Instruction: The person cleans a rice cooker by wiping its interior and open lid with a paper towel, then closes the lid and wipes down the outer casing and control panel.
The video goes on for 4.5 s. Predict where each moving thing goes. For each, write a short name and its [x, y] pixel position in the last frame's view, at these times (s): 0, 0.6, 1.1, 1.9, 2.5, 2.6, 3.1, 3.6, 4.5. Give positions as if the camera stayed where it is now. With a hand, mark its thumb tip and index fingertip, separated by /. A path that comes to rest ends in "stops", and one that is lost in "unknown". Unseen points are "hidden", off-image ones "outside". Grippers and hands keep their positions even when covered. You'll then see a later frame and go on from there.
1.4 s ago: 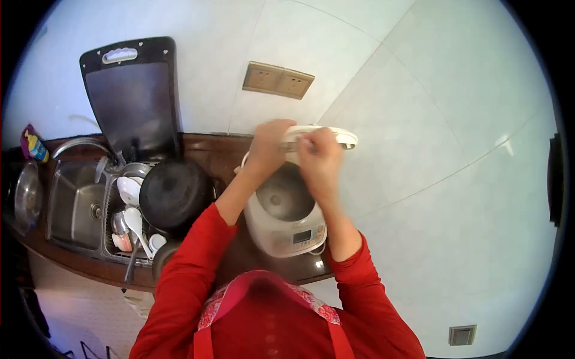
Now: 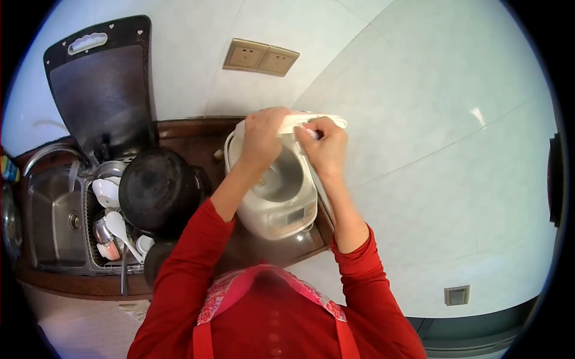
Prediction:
peach and white rice cooker lid: [292, 122] [307, 120] [312, 123] [308, 125] [304, 127] [305, 127] [310, 129] [304, 137] [304, 135]
crumpled white paper towel: [313, 133] [341, 144] [349, 128] [342, 132] [342, 131] [341, 131] [352, 133] [339, 138] [337, 142]
right hand: [300, 128]/[307, 129] [340, 142]/[344, 134] [344, 125]/[345, 126] [343, 130]/[344, 129] [339, 127]/[342, 127] [340, 126]/[343, 127] [355, 132]/[359, 127] [338, 140]/[337, 135] [337, 142]/[339, 140]

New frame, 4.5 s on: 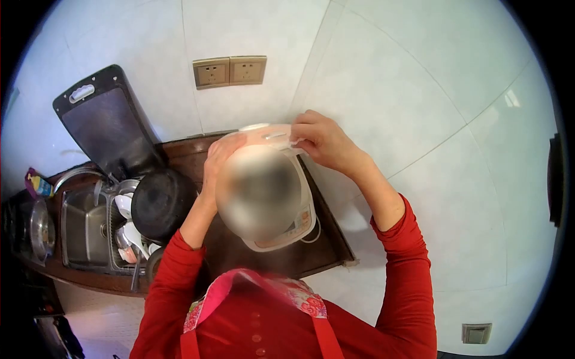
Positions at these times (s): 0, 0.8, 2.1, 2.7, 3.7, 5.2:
peach and white rice cooker lid: [261, 141] [251, 142] [283, 136] [259, 137] [276, 135] [260, 145]
crumpled white paper towel: [295, 143] hidden [244, 162] [303, 122] [228, 157] [288, 142]
left hand: [248, 162]/[243, 139] [247, 167]/[248, 148] [233, 166]/[240, 141] [244, 158]/[239, 133] [232, 161]/[236, 139] [243, 160]/[244, 141]
right hand: [295, 143]/[296, 141] [272, 158]/[271, 156] [246, 161]/[243, 157] [304, 123]/[302, 102] [234, 155]/[225, 152] [289, 147]/[291, 141]

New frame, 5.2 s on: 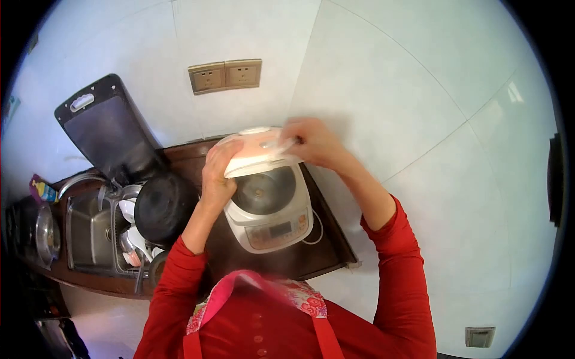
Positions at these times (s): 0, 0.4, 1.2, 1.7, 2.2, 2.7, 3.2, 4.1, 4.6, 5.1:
peach and white rice cooker lid: [256, 149] [251, 145] [248, 126] [249, 125] [256, 123] [251, 120] [251, 116] [262, 117] stops
crumpled white paper towel: [284, 145] [272, 141] [291, 110] [292, 113] [312, 107] [308, 138] [316, 149] [301, 168] [310, 96] [312, 102]
left hand: [240, 164]/[240, 146] [234, 160]/[232, 141] [223, 133]/[225, 112] [224, 136]/[226, 115] [223, 135]/[223, 114] [219, 128]/[218, 107] [220, 118]/[209, 85] [290, 180]/[299, 169] [249, 109]/[243, 83] [250, 107]/[244, 89]
right hand: [285, 150]/[286, 144] [269, 147]/[271, 138] [288, 110]/[292, 106] [288, 112]/[297, 106] [304, 109]/[309, 112] [307, 132]/[312, 135] [320, 140]/[318, 134] [302, 171]/[295, 160] [306, 93]/[311, 89] [306, 101]/[307, 99]

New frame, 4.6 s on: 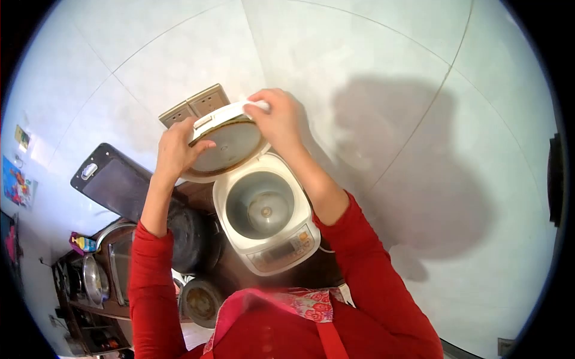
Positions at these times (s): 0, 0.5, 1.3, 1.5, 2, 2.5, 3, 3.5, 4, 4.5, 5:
crumpled white paper towel: [258, 106] [271, 109] [271, 106] [264, 100] [271, 107] [278, 127] [276, 131] [276, 145] [271, 148] [256, 160] [262, 174]
left hand: [208, 141]/[195, 118] [209, 138]/[199, 123] [210, 137]/[197, 123] [209, 137]/[197, 124] [208, 136]/[197, 123] [207, 135]/[197, 121] [205, 134]/[197, 120] [204, 133]/[196, 119] [219, 139]/[203, 121] [274, 203]/[267, 195] [279, 208]/[274, 203]
right hand: [251, 105]/[256, 98] [262, 111]/[266, 107] [261, 108]/[262, 104] [257, 107]/[256, 102] [261, 110]/[261, 106] [269, 127]/[272, 123] [267, 133]/[271, 126] [275, 140]/[274, 141] [269, 145]/[269, 145] [250, 163]/[251, 154] [259, 174]/[261, 168]

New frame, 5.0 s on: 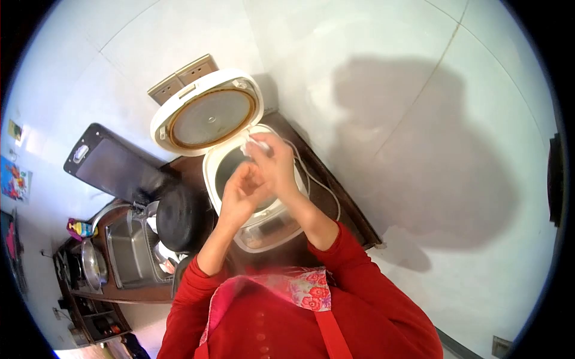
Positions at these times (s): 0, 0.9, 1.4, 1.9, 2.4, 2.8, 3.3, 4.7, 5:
peach and white rice cooker lid: [208, 113] [211, 113] [206, 112] [201, 116] [200, 116] [197, 117] [204, 117] [216, 105] [204, 115]
crumpled white paper towel: [253, 146] [258, 120] [263, 121] [271, 106] [264, 99] [263, 119] [170, 103] [144, 137] [166, 102]
left hand: [270, 182]/[265, 176] [185, 124]/[177, 99] [186, 121]/[177, 100] [164, 101]/[178, 98] [164, 100]/[176, 97] [160, 115]/[164, 97] [182, 142]/[173, 125] [180, 141]/[171, 128] [183, 142]/[172, 123]
right hand: [250, 147]/[252, 140] [256, 121]/[260, 116] [257, 126]/[261, 122] [260, 108]/[269, 104] [257, 104]/[267, 112] [263, 126]/[265, 123] [177, 113]/[172, 107] [153, 139]/[146, 135] [173, 105]/[170, 104]

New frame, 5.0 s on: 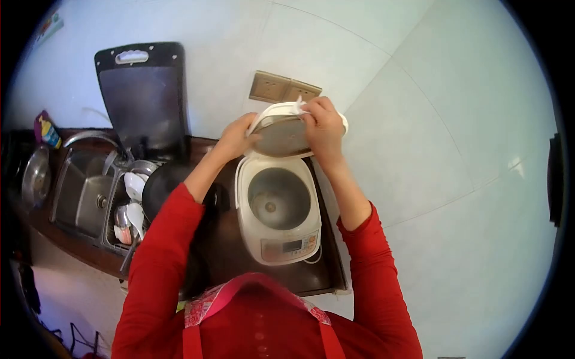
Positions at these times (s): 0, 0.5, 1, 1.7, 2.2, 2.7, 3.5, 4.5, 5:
peach and white rice cooker lid: [290, 131] [303, 128] [298, 131] [295, 136] [284, 191] [278, 194] stops
crumpled white paper towel: [300, 107] [243, 117] [278, 142] [307, 164] [334, 230] [331, 219] [302, 247] [312, 226] [322, 232]
left hand: [259, 138]/[261, 116] [236, 122]/[247, 113] [259, 122]/[266, 112] [249, 120]/[258, 116] [261, 197]/[260, 179] [257, 208]/[250, 186] [294, 256]/[298, 238] [260, 179]/[259, 179] [288, 153]/[275, 146]
right hand: [304, 114]/[303, 111] [246, 136]/[244, 134] [256, 182]/[250, 178] [307, 171]/[306, 170] [336, 236]/[339, 232] [334, 223]/[336, 218] [307, 245]/[299, 239] [314, 232]/[314, 227] [320, 233]/[322, 233]

